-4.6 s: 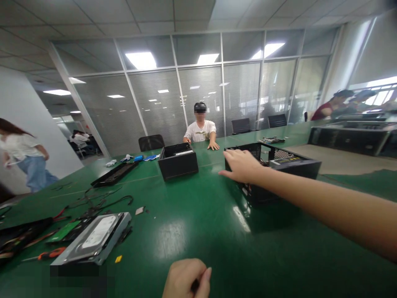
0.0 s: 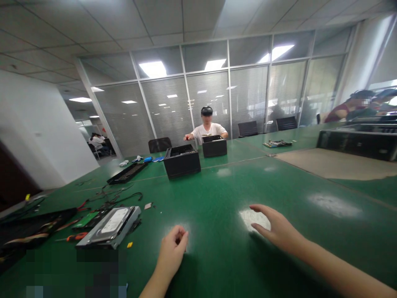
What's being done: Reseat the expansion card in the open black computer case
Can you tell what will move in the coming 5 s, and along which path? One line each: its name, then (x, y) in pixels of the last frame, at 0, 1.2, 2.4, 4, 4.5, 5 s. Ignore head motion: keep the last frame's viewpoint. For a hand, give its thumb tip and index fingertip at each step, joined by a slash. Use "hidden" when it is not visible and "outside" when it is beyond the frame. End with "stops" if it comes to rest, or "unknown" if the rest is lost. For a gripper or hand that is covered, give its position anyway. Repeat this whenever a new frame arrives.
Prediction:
black computer case with teal fan and grey power supply: (215, 147) (266, 224) (259, 246) (252, 242) (214, 206) (188, 161)
left hand: (188, 232)/(186, 241) (195, 234)/(192, 242) (207, 253)/(200, 261) (204, 252)/(204, 258) (160, 225)/(165, 230) (184, 234)/(186, 245)
right hand: (254, 224)/(250, 207) (254, 266)/(244, 246) (232, 188)/(230, 188) (282, 260)/(245, 223) (249, 229)/(219, 199) (205, 184)/(203, 174)

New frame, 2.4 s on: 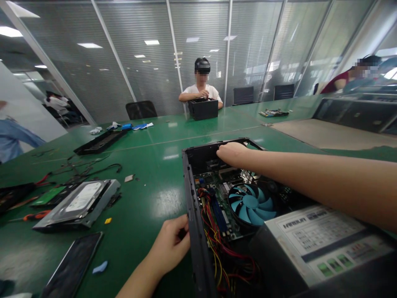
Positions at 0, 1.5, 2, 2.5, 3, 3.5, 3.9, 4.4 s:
black computer case with black fan and yellow-labelled power supply: (203, 108) (203, 108) (203, 108) (203, 108) (281, 138) (281, 164) (276, 241) (267, 223)
black computer case with teal fan and grey power supply: (261, 223) (268, 237) (213, 187) (196, 101) stops
left hand: (196, 231)/(188, 240) (193, 231)/(193, 237) (132, 209)/(141, 212) (168, 214)/(172, 224) (179, 215)/(178, 229) (183, 214)/(182, 225) (186, 224)/(186, 230) (197, 248)/(189, 243)
right hand: (226, 158)/(223, 158) (297, 247)/(249, 202) (250, 206)/(214, 172) (194, 154)/(191, 142) (258, 140)/(270, 139) (250, 197)/(265, 184) outside/(261, 263) (239, 178)/(228, 166)

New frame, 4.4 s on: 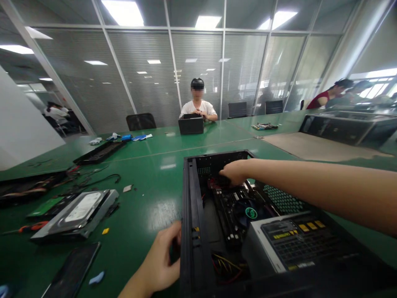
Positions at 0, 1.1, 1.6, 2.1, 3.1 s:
black computer case with black fan and yellow-labelled power supply: (254, 228) (245, 224) (252, 232) (229, 219) (160, 141)
left hand: (192, 251)/(185, 248) (196, 242)/(195, 244) (190, 243)/(191, 253) (180, 241)/(179, 243) (169, 224)/(168, 237)

